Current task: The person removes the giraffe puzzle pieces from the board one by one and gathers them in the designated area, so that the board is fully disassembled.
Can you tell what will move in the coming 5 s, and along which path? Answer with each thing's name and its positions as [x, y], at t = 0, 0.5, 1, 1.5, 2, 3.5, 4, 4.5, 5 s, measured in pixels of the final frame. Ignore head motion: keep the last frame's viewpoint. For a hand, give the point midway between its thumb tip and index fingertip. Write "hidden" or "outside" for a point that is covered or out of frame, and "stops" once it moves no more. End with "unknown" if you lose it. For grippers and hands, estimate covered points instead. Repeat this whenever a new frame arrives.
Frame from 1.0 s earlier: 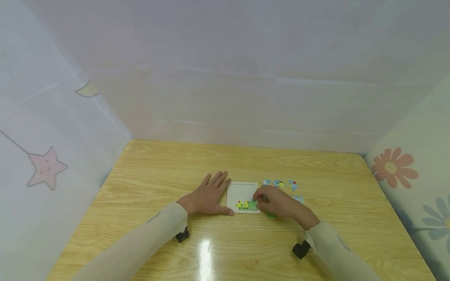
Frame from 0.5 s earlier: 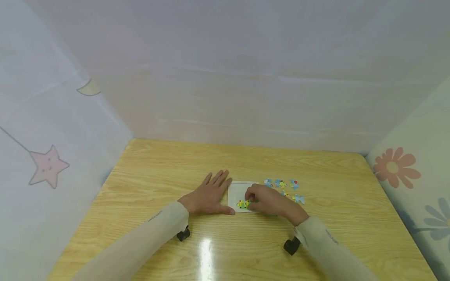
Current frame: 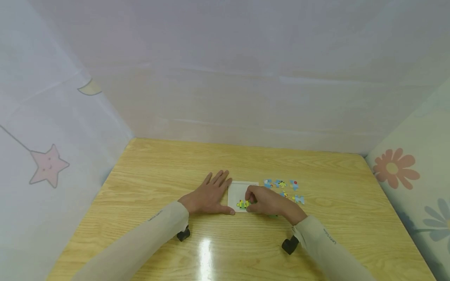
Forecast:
yellow and green giraffe-legs puzzle piece: [243, 205] [242, 205] [254, 202] [274, 202] [286, 208] [287, 212] stops
right hand: [241, 206] [241, 204] [252, 200] [272, 201] [285, 208] [260, 196] [247, 202] [245, 207] [247, 200]

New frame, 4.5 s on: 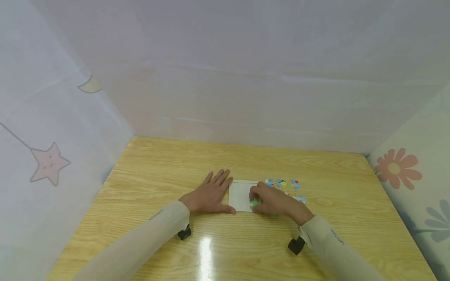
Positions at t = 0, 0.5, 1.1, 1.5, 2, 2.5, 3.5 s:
green corner puzzle piece: [254, 203] [254, 204] [256, 202] [266, 199] [286, 199] [302, 203] [306, 212]
right hand: [246, 206] [249, 200] [252, 196] [262, 195] [282, 195] [298, 200] [300, 207]

